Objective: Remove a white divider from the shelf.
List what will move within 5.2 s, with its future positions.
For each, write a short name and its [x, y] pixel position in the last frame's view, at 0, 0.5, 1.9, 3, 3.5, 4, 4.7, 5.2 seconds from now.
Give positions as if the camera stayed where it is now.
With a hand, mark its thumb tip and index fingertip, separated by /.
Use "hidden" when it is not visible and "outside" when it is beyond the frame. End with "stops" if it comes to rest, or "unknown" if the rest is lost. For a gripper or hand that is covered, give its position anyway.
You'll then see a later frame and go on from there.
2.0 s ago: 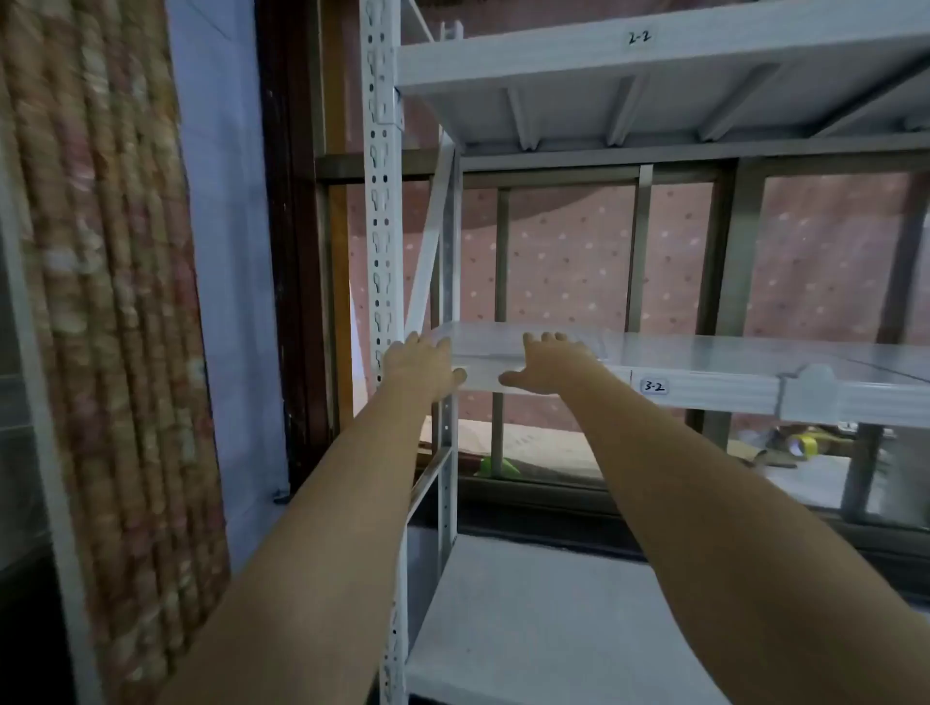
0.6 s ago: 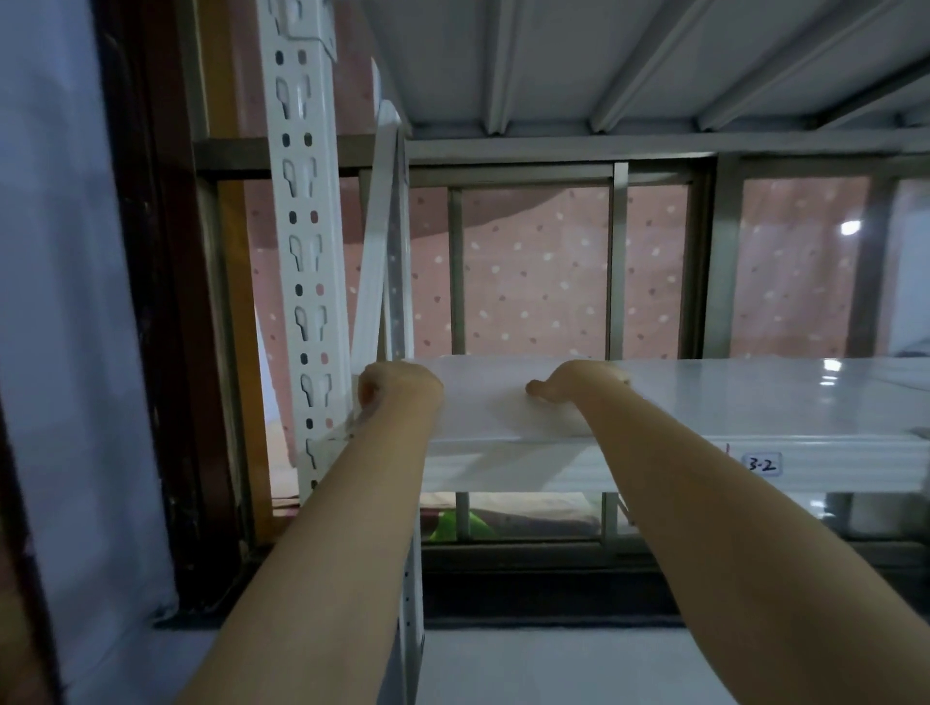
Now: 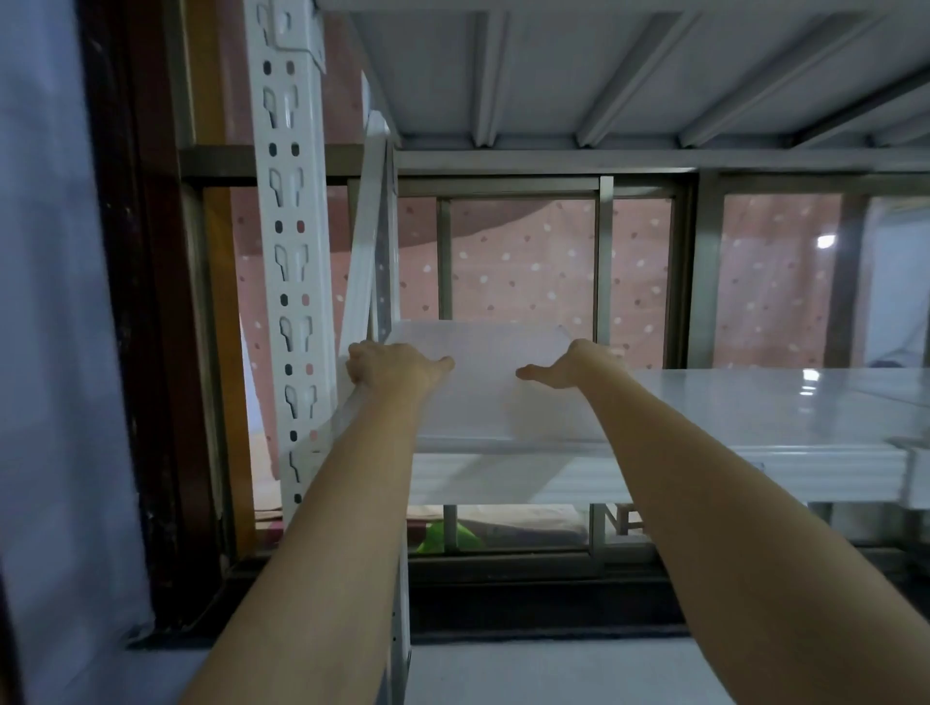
white translucent divider panel: [491, 385] [513, 350] outside hidden hidden hidden hidden outside
left hand: [452, 357]/[391, 367] [490, 336]/[412, 322] outside/[799, 334] unknown
right hand: [509, 372]/[578, 360] [530, 357]/[609, 324] outside unknown

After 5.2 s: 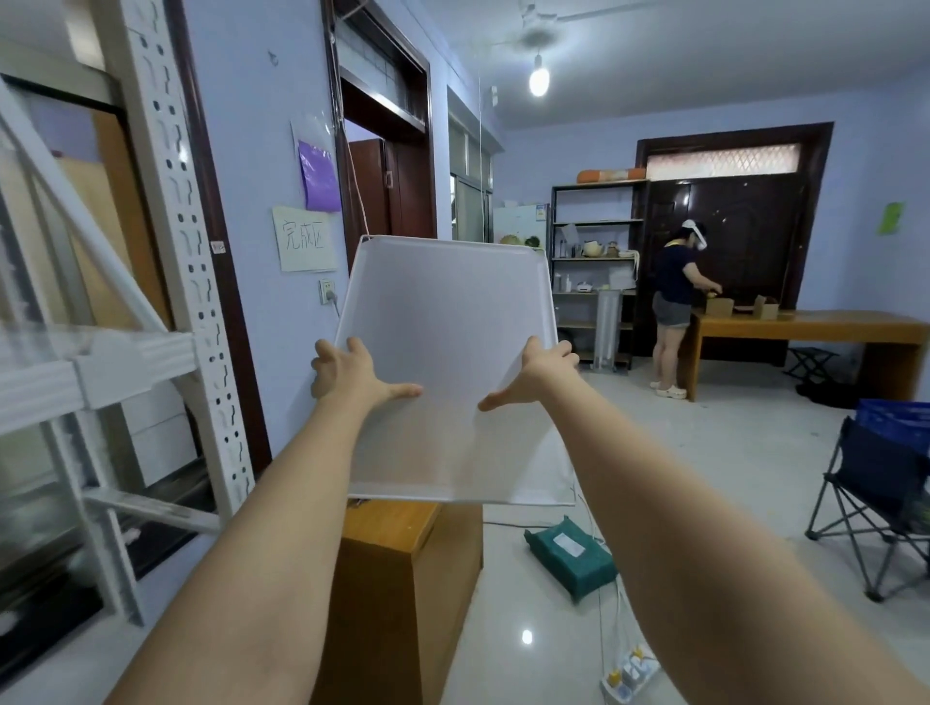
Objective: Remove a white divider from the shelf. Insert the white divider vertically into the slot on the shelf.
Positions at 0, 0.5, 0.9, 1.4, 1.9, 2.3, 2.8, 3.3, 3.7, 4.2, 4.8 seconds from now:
white translucent divider panel: [452, 368] [446, 342] [430, 330] [369, 334] [191, 342] [56, 346] outside [67, 233] [157, 258] [181, 242] [184, 238]
left hand: [420, 387]/[350, 352] [421, 358]/[361, 325] [411, 349]/[345, 319] [351, 362]/[264, 330] [149, 399]/outside outside outside outside [273, 186]/outside [149, 94]/[51, 24] [232, 188]/outside
right hand: [477, 403]/[537, 346] [468, 372]/[519, 327] [459, 356]/[495, 305] [407, 367]/[430, 303] [262, 390]/[289, 297] [162, 401]/[201, 292] [98, 373]/[150, 321] [115, 342]/[126, 350] [151, 329]/[136, 370] [222, 319]/[137, 251] [204, 376]/[137, 226]

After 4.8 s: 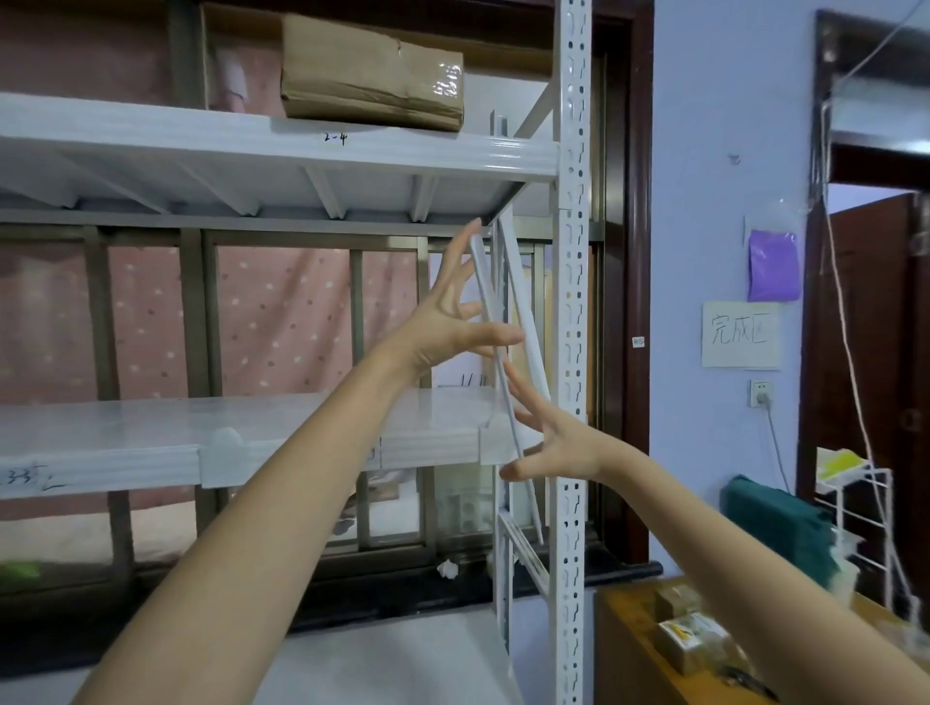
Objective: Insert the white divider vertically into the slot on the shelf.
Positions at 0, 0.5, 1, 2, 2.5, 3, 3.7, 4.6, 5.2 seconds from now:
white translucent divider panel: [504, 371] [498, 307] [491, 304] [485, 305] [486, 307] [485, 307] [491, 314] stops
left hand: [528, 339]/[484, 226] [523, 257]/[492, 171] [521, 260]/[496, 190] [509, 260]/[489, 216] [509, 260]/[491, 220] [505, 258]/[484, 221] [513, 257]/[496, 221] [512, 258]/[487, 221] [520, 271]/[492, 226]
right hand: [493, 477]/[493, 358] [485, 389]/[496, 300] [480, 365]/[491, 292] [474, 350]/[482, 293] [479, 351]/[480, 295] [477, 354]/[475, 298] [481, 361]/[482, 307] [483, 367]/[481, 311] [480, 376]/[485, 315]

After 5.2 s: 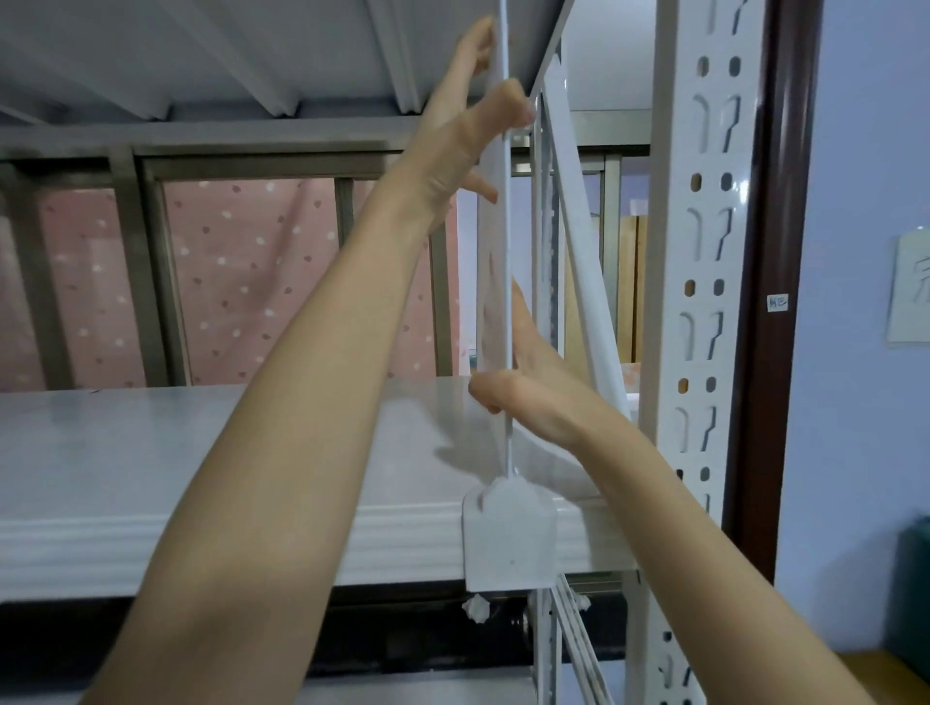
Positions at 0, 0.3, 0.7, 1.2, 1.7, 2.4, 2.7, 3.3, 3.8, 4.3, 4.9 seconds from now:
white translucent divider panel: [496, 247] [496, 253] [499, 249] [491, 250] [489, 246] [491, 264] [491, 275] [484, 294] [433, 295] [319, 301] [266, 313]
white plastic divider slot clip: [510, 538] [510, 538] [510, 538] [510, 538] [509, 532] [510, 532] [506, 532] [497, 531] [442, 534] [323, 540] [270, 540]
left hand: [564, 116]/[506, 44] [552, 128]/[499, 45] [561, 124]/[509, 38] [561, 368]/[503, 235] [517, 597]/[501, 465] [508, 537]/[466, 483] [500, 525]/[461, 483] [495, 519]/[451, 481] [444, 522]/[396, 486] [321, 527]/[284, 490] [257, 540]/[231, 493]
right hand: [475, 386]/[488, 251] [474, 392]/[496, 257] [468, 397]/[493, 272] [466, 511]/[505, 346] [516, 599]/[522, 458] [541, 569]/[536, 476] [536, 552]/[536, 477] [521, 553]/[525, 475] [468, 552]/[469, 478] [358, 551]/[348, 484] [288, 555]/[287, 487]

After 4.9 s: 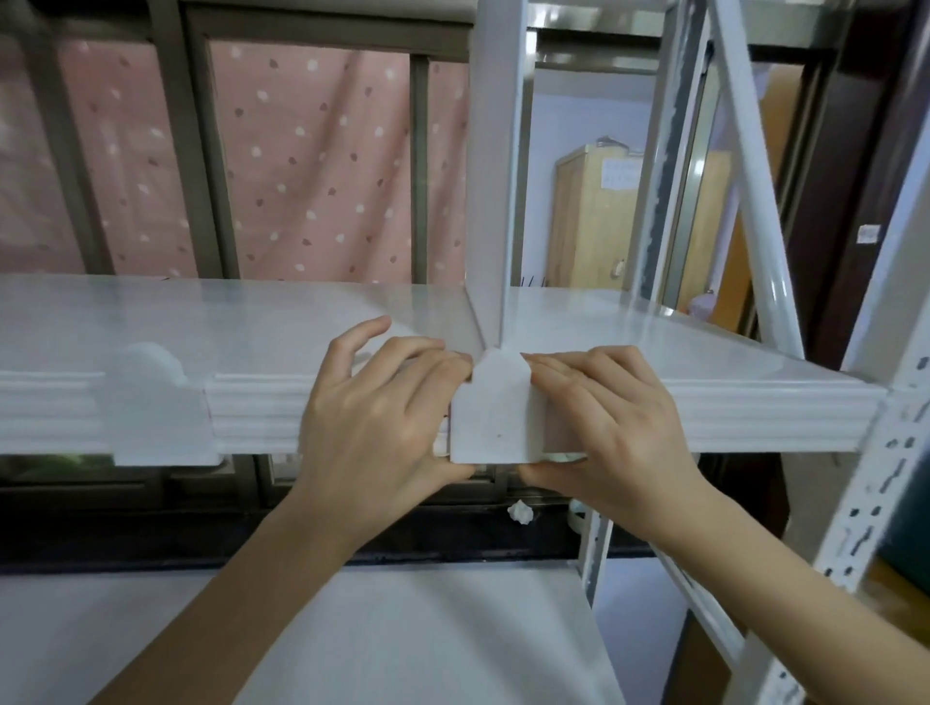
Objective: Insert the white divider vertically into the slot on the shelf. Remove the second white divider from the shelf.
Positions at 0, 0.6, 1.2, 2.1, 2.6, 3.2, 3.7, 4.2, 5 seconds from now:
white translucent divider panel: [497, 167] [482, 153] [465, 119] [473, 76] [473, 76] [473, 76] [473, 76] hidden hidden
left hand: [479, 411]/[451, 363] [467, 422]/[449, 370] [440, 468]/[445, 378] [498, 497]/[467, 360] outside/[131, 514] unknown
right hand: [506, 427]/[526, 356] [491, 428]/[516, 352] [508, 458]/[526, 368] [492, 490]/[531, 348] outside/[434, 506] unknown

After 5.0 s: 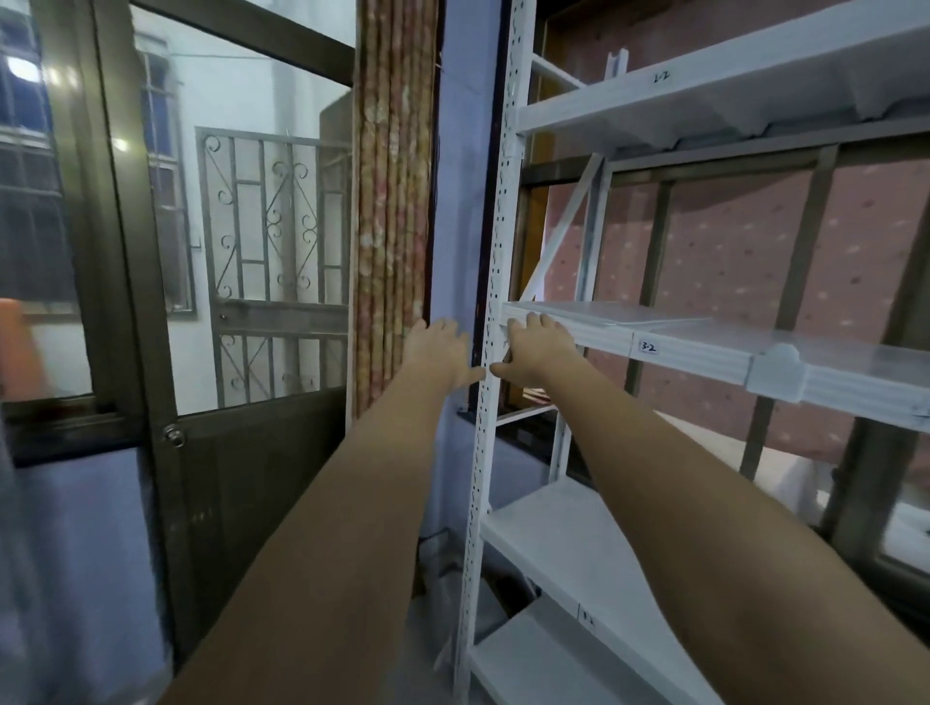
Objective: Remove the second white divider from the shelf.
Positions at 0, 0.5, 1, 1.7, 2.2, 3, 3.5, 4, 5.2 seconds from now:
white translucent divider panel: [603, 313] [603, 313] [603, 313] [603, 313] [615, 325] [621, 309] [621, 295] [598, 296] [761, 355]
left hand: [484, 363]/[464, 323] [516, 309]/[502, 285] [541, 300]/[536, 287] [569, 291]/[568, 272] [579, 306]/[565, 303] [581, 288]/[561, 276] [576, 282]/[559, 262] [545, 303]/[526, 264] [665, 374]/[647, 299]
right hand: [491, 365]/[513, 321] [524, 312]/[543, 282] [554, 308]/[581, 285] [611, 305]/[647, 298] [621, 307]/[650, 319] [590, 299]/[654, 302] [578, 296]/[660, 283] [565, 320]/[641, 269] [699, 404]/[885, 337]

